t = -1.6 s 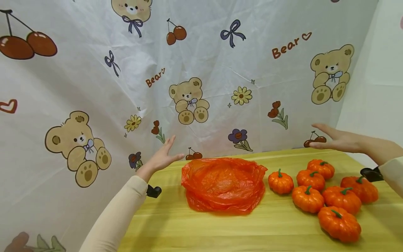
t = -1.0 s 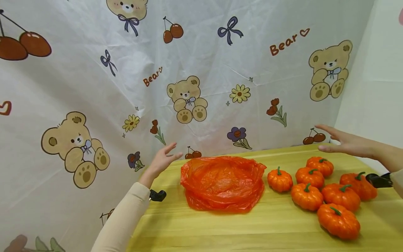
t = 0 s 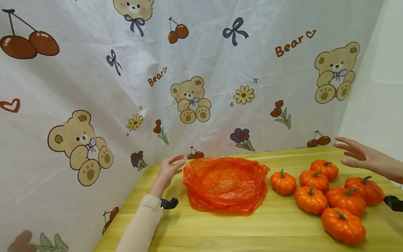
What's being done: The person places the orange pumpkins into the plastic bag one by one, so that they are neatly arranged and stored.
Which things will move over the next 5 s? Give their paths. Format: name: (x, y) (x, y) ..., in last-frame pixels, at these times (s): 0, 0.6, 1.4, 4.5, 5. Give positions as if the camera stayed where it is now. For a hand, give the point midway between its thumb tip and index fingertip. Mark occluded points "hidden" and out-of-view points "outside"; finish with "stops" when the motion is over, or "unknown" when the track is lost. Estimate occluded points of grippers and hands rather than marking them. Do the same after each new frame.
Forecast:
small orange pumpkin: (365, 190) (365, 190) (365, 190) hidden (313, 145)
left hand: (187, 159) (189, 164) (192, 169) stops
right hand: (342, 147) (347, 153) (354, 172) unknown

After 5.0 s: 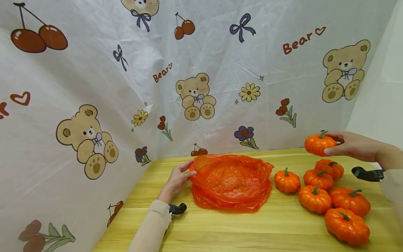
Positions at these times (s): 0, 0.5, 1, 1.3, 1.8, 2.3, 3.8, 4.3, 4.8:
small orange pumpkin: (320, 145) (298, 141) (275, 139) (259, 139) (239, 144) (223, 150) (208, 166) stops
right hand: (326, 145) (303, 141) (276, 139) (260, 140) (240, 145) (223, 152) (210, 167) (211, 168) (212, 164)

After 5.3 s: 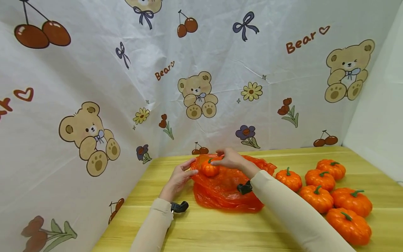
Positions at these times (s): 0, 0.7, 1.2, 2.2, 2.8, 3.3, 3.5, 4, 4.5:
right hand: (216, 159) (225, 155) (236, 158) (278, 165) (306, 168) (329, 172) (333, 175) (345, 185) (348, 193)

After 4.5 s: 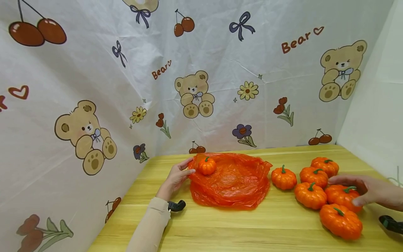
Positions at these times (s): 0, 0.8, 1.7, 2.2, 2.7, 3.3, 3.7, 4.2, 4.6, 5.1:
small orange pumpkin: (344, 198) hidden (345, 182) (327, 166) (307, 155) (279, 150) (263, 147) (243, 146) (232, 149) (226, 154)

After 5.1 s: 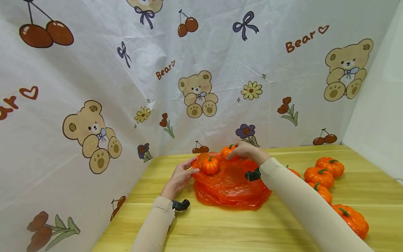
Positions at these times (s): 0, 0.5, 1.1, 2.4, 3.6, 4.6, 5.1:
small orange pumpkin: (230, 153) (228, 159) (228, 162) stops
right hand: (233, 153) (232, 159) (232, 162) (232, 155) (251, 158) (292, 168) (316, 178)

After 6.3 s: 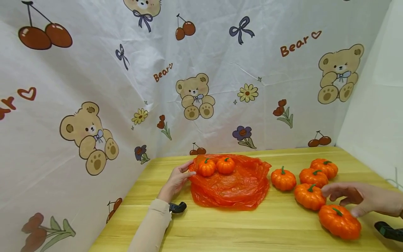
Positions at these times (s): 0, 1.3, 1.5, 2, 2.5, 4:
small orange pumpkin: (339, 221) (341, 222) (341, 222) (332, 203) hidden (261, 160)
right hand: (337, 200) (345, 214) (344, 214) (337, 197) unknown

